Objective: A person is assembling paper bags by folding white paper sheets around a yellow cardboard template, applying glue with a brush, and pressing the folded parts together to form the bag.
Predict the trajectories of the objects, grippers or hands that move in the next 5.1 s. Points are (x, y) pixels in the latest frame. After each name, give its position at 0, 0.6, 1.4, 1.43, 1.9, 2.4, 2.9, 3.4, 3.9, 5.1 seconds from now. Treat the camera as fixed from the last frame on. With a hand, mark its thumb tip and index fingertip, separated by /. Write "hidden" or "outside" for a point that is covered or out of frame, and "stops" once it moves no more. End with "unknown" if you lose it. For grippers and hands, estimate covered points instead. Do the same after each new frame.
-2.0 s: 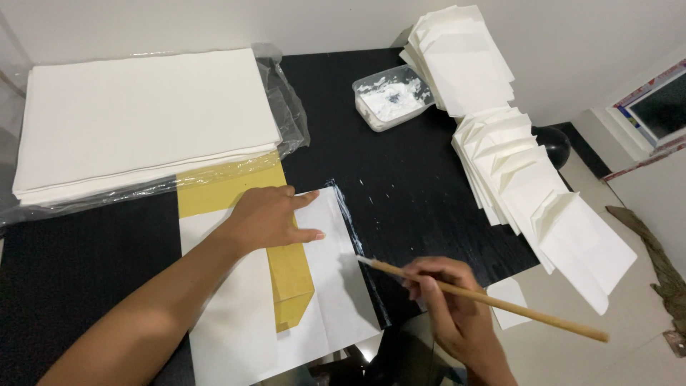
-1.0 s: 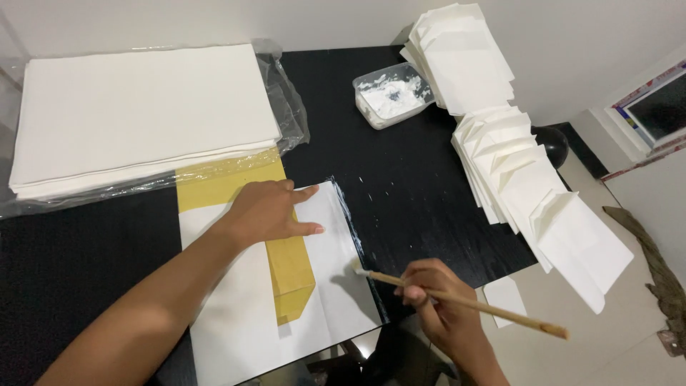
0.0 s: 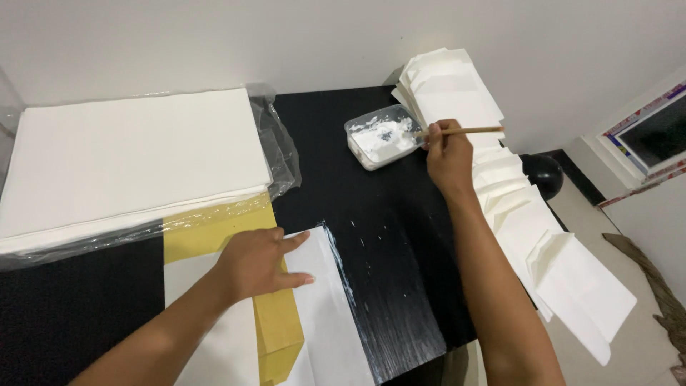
wooden glue brush: (459, 131) (482, 226) outside outside outside outside outside (450, 364) (455, 353) (452, 314)
right hand: (435, 122)/(430, 131) (487, 212)/(469, 216) (461, 374)/(446, 375) (456, 374)/(440, 374) (426, 382)/outside outside outside (406, 352)/(394, 348) (399, 356)/(391, 355) (413, 328)/(397, 344)

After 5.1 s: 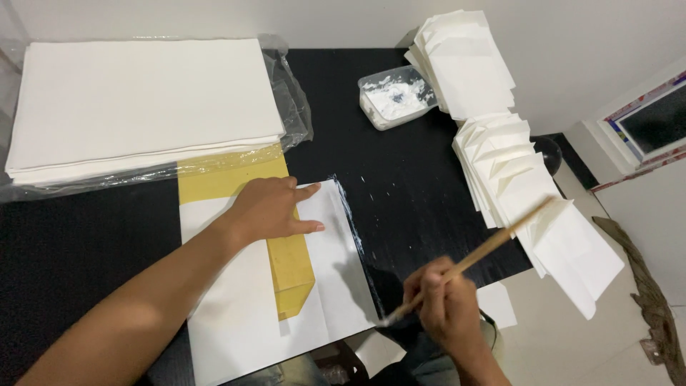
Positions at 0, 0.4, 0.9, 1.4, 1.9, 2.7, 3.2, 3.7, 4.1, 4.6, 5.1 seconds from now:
wooden glue brush: (468, 261) (434, 201) (452, 270) (429, 210) (411, 169) (406, 157) (430, 215) (447, 272) (431, 231) (414, 164) (427, 194)
right hand: (432, 272)/(412, 290) (393, 200)/(375, 216) (412, 279)/(395, 298) (398, 217)/(388, 239) (378, 178)/(371, 198) (363, 152)/(358, 164) (384, 218)/(376, 227) (407, 283)/(398, 301) (400, 242)/(388, 267) (379, 178)/(379, 196) (383, 194)/(370, 204)

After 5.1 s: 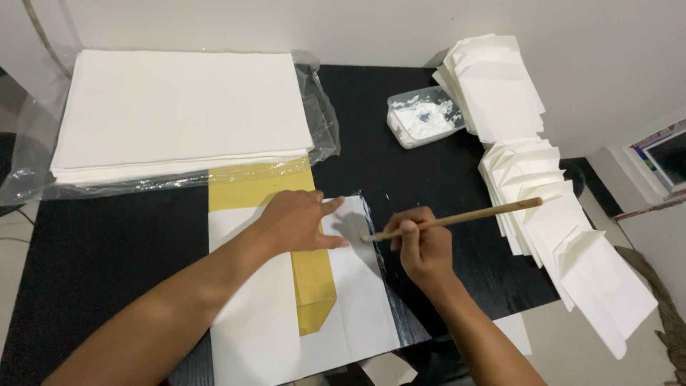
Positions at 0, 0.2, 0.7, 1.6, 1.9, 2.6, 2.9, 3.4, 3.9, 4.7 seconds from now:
wooden glue brush: (452, 220) (459, 247) (466, 288) (430, 171) (425, 149) (461, 235) (476, 276) (556, 281) (465, 145) (425, 161)
left hand: (346, 243)/(339, 204) (347, 244)/(339, 204) (347, 242)/(342, 198) (349, 240)/(341, 202) (348, 241)/(340, 202) (348, 241)/(341, 201) (349, 239)/(344, 195) (350, 234)/(336, 188) (343, 225)/(338, 188) (329, 202)/(330, 202)
right hand: (408, 217)/(392, 226) (410, 252)/(396, 261) (437, 300)/(428, 324) (395, 176)/(386, 196) (389, 156)/(382, 173) (412, 236)/(400, 241) (429, 282)/(414, 290) (504, 285)/(466, 286) (438, 131)/(447, 121) (457, 255)/(478, 224)

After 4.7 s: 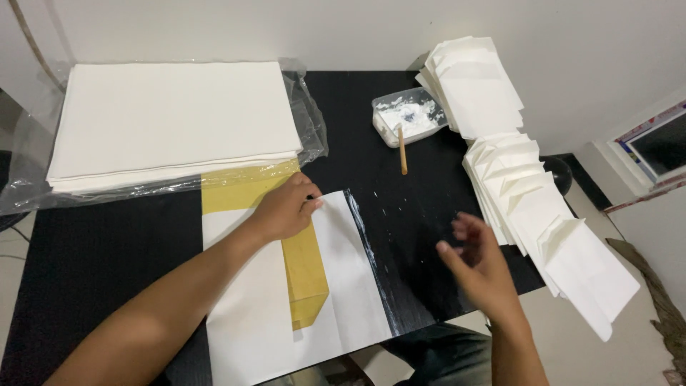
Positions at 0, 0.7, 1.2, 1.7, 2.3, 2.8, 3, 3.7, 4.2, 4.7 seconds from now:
white paper sheet (bag): (285, 284) (295, 293) (301, 295) (302, 290) (285, 290) stops
left hand: (318, 201)/(319, 201) (320, 200)/(320, 202) (293, 320)/(274, 237) (305, 319)/(275, 236) (306, 320)/(277, 231) (291, 345)/(289, 239) (297, 326)/(290, 240) (278, 276)/(278, 234) (277, 268)/(290, 238) (280, 273)/(293, 244)
right hand: (441, 246)/(461, 216) (401, 256)/(354, 257) (415, 257)/(367, 246) (415, 253)/(365, 245) (364, 243)/(313, 237) (331, 242)/(307, 244) (302, 264)/(300, 231) (292, 244)/(297, 196) (300, 322)/(299, 258) (307, 385)/(296, 296)

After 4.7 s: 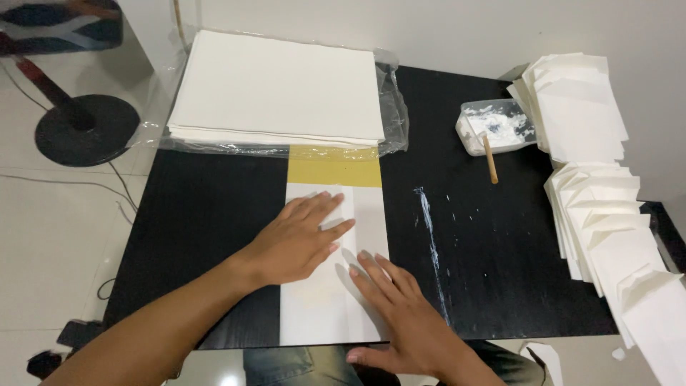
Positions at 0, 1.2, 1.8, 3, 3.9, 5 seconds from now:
white paper sheet (bag): (338, 264) (347, 254) (352, 250) (348, 251) (347, 261) (350, 262)
yellow cardboard template: (334, 168) (347, 163) (351, 161) (346, 166) (342, 171) (344, 171)
left hand: (335, 247)/(352, 222) (303, 297)/(331, 259) (310, 288)/(334, 256) (327, 279)/(343, 246) (336, 263)/(337, 225) (330, 260)/(352, 245)
right hand: (347, 357)/(351, 271) (375, 324)/(362, 275) (371, 317)/(358, 283) (379, 287)/(378, 258) (379, 265)/(383, 242) (377, 275)/(373, 244)

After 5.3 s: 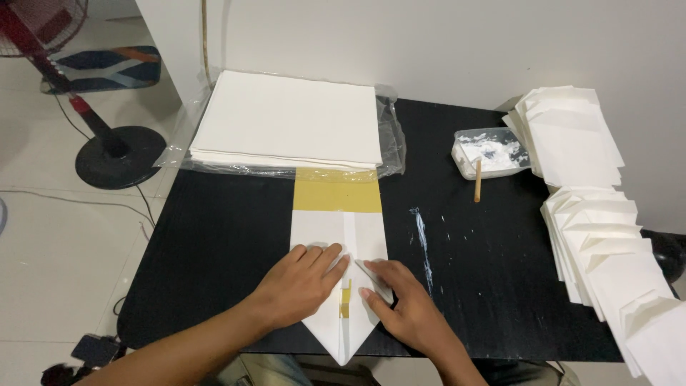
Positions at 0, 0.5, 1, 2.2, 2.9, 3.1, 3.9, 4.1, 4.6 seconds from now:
left hand: (331, 277)/(347, 257) (320, 281)/(346, 263) (332, 307)/(336, 264) (343, 369)/(342, 252) (344, 348)/(345, 236) (326, 318)/(325, 253) (303, 313)/(309, 285) (313, 324)/(320, 275) (338, 354)/(337, 246)
right hand: (365, 293)/(364, 265) (365, 296)/(357, 263) (361, 300)/(349, 272) (349, 367)/(348, 261) (353, 350)/(359, 246) (367, 323)/(364, 261) (380, 317)/(369, 279) (372, 326)/(363, 273) (344, 355)/(342, 253)

